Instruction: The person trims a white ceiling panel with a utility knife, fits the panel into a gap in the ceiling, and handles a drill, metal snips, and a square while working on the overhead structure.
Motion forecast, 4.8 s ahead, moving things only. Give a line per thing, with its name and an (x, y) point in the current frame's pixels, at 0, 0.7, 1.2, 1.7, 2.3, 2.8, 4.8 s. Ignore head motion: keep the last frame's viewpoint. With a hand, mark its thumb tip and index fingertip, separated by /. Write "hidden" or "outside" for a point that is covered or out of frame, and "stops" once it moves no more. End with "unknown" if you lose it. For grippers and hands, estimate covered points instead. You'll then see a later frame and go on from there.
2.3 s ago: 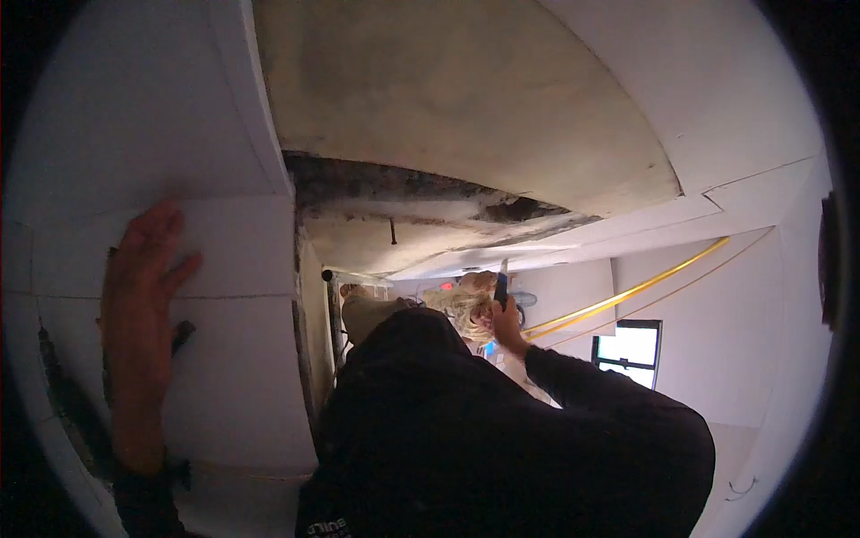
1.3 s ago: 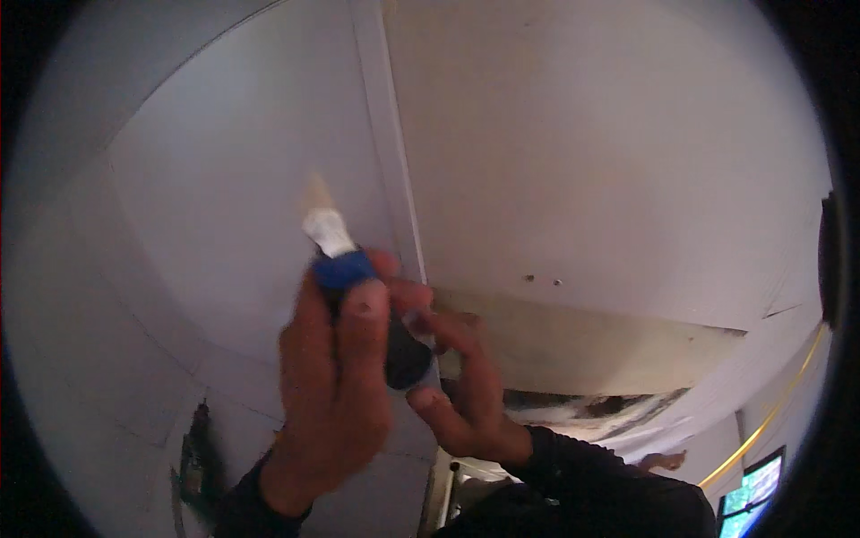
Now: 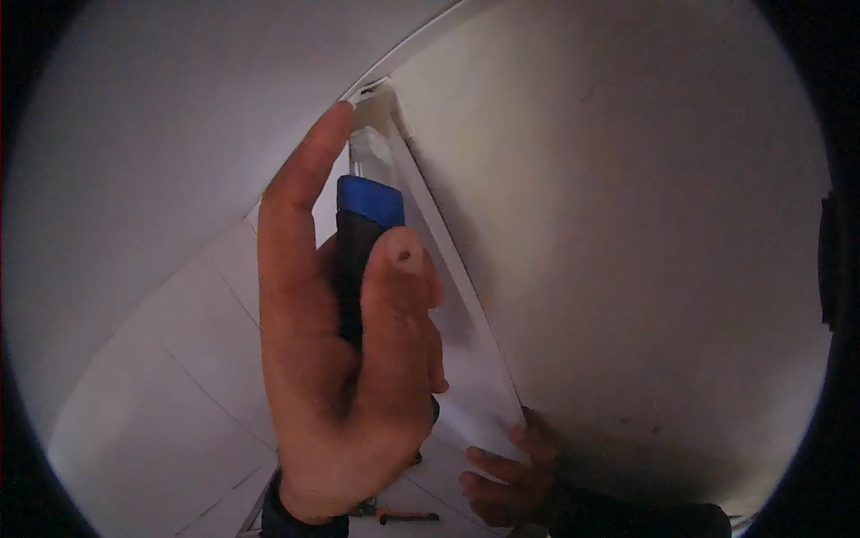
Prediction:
blue and black utility knife: (365, 242) (401, 281) (383, 229) (393, 240) (387, 233) (398, 248) (382, 196)
left hand: (394, 225)/(338, 136) (427, 274)/(372, 193) (408, 216)/(347, 130) (406, 242)/(366, 126) (400, 227)/(360, 141) (404, 251)/(370, 161) (391, 191)/(358, 124)
right hand: (469, 493)/(460, 484) (484, 494)/(477, 484) (483, 502)/(476, 492) (486, 502)/(481, 493) (480, 491)/(475, 480) (473, 483)/(472, 469) unknown

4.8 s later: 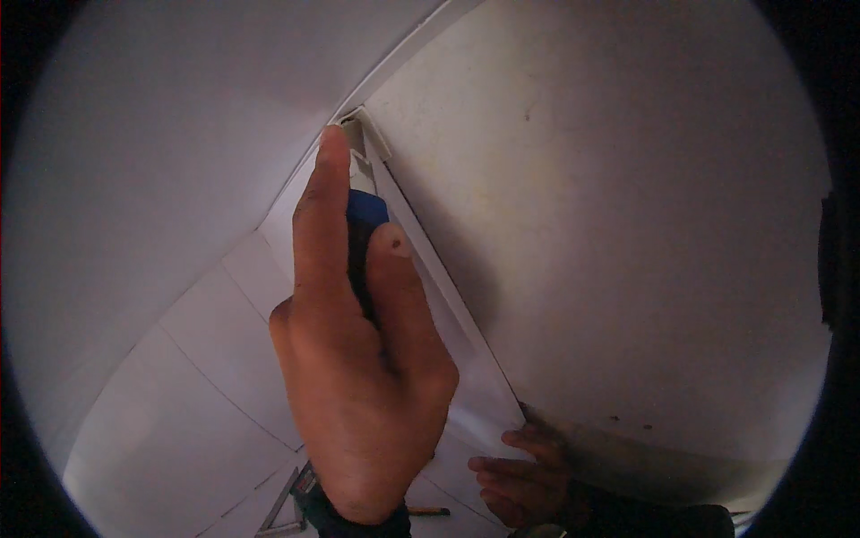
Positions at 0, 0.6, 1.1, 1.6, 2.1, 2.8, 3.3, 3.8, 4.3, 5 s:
blue and black utility knife: (363, 242) (367, 255) (391, 288) (441, 394) (515, 398) (507, 191) (509, 172) (497, 184) (505, 177) (486, 174)
left hand: (372, 238)/(329, 153) (383, 255)/(340, 167) (402, 288)/(357, 199) (435, 404)/(412, 312) (495, 436)/(453, 301) (494, 335)/(432, 250) (504, 327)/(449, 245) (503, 333)/(447, 255) (507, 336)/(453, 257) (501, 338)/(441, 261)

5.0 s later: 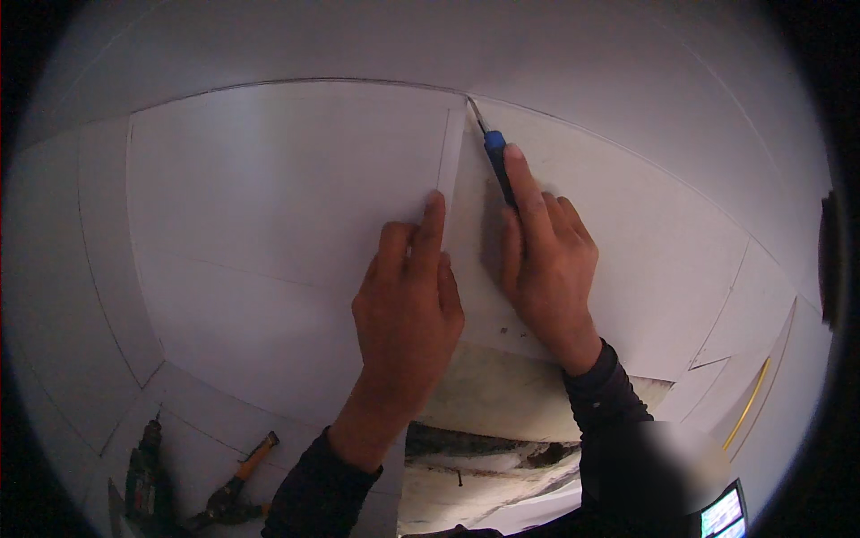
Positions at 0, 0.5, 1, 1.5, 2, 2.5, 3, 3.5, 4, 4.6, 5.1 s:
blue and black utility knife: (500, 167) (502, 166) (506, 161) (508, 172) (505, 165) (498, 164) (500, 162) (487, 172) (476, 176) (474, 196) (503, 194)
left hand: (437, 264)/(435, 198) (440, 260)/(439, 196) (441, 259)/(438, 195) (436, 262)/(434, 199) (438, 260)/(435, 195) (436, 259)/(434, 194) (437, 257)/(435, 193) (434, 261)/(430, 195) (431, 251)/(427, 190) (429, 251)/(424, 188) (427, 252)/(424, 183)
right hand: (505, 214)/(512, 146) (516, 212)/(515, 145) (523, 211)/(518, 143) (515, 217)/(522, 152) (511, 210)/(517, 144) (516, 206)/(511, 141) (517, 210)/(507, 143) (496, 203)/(501, 140) (479, 207)/(498, 147) (476, 233)/(492, 172) (509, 223)/(524, 167)

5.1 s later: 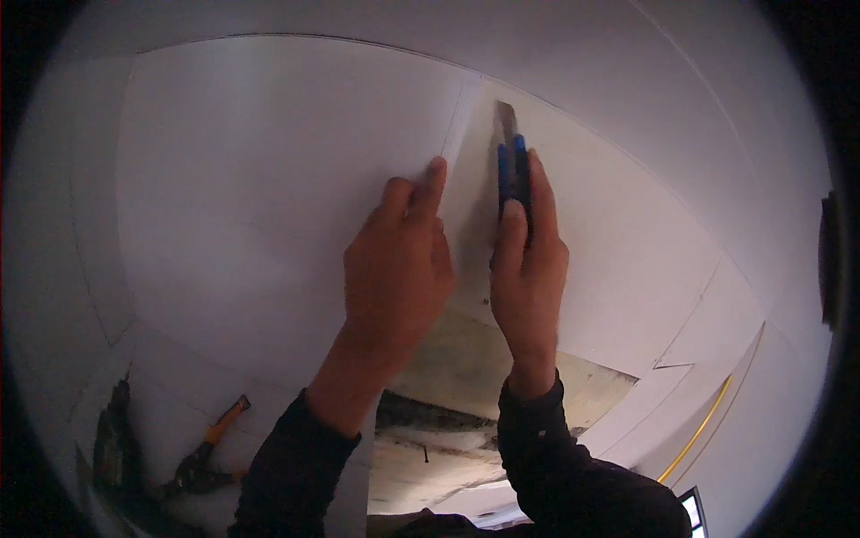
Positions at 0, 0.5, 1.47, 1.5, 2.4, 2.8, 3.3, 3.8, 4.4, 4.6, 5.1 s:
blue and black utility knife: (513, 180) (504, 160) (487, 163) (484, 162) (486, 157) (492, 164) (490, 172) (475, 185) (492, 193) (494, 191) (503, 194)
right hand: (517, 207)/(535, 158) (502, 185)/(522, 136) (473, 198)/(511, 140) (472, 197)/(510, 140) (479, 190)/(510, 126) (486, 194)/(507, 129) (480, 208)/(507, 140) (466, 224)/(500, 162) (495, 214)/(507, 169) (493, 214)/(508, 169) (526, 200)/(504, 165)

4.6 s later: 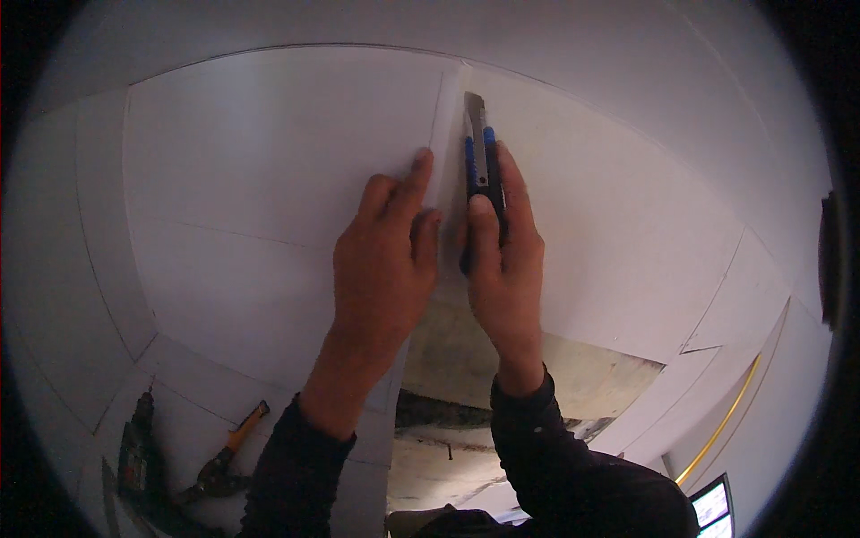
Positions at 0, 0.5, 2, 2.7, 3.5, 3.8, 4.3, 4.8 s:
blue and black utility knife: (482, 178) (492, 180) (484, 181) (503, 230) (499, 160) (486, 137) (485, 135) (478, 128)
left hand: (428, 220)/(423, 160) (422, 217)/(420, 155) (448, 104)/(452, 76) (438, 100)/(425, 96) (442, 319)/(442, 305) (464, 353)/(468, 337) (437, 331)/(439, 313) (408, 281)/(393, 277)
right hand: (482, 201)/(497, 153) (514, 184)/(492, 149) (526, 180)/(483, 151) (534, 250)/(492, 201) (493, 196)/(518, 131) (483, 176)/(507, 104) (481, 167)/(502, 97) (473, 164)/(494, 92)

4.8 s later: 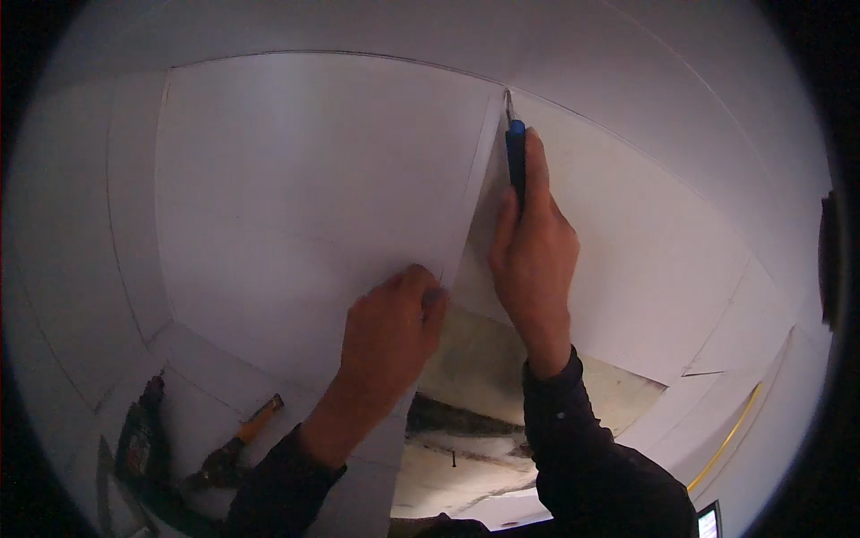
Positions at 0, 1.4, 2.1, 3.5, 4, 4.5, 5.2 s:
blue and black utility knife: (517, 163) (527, 164) (519, 162) (533, 158) (538, 165) (538, 163) (533, 157)
right hand: (510, 194)/(535, 132) (525, 195)/(545, 133) (514, 199)/(534, 133) (536, 188)/(546, 129) stops

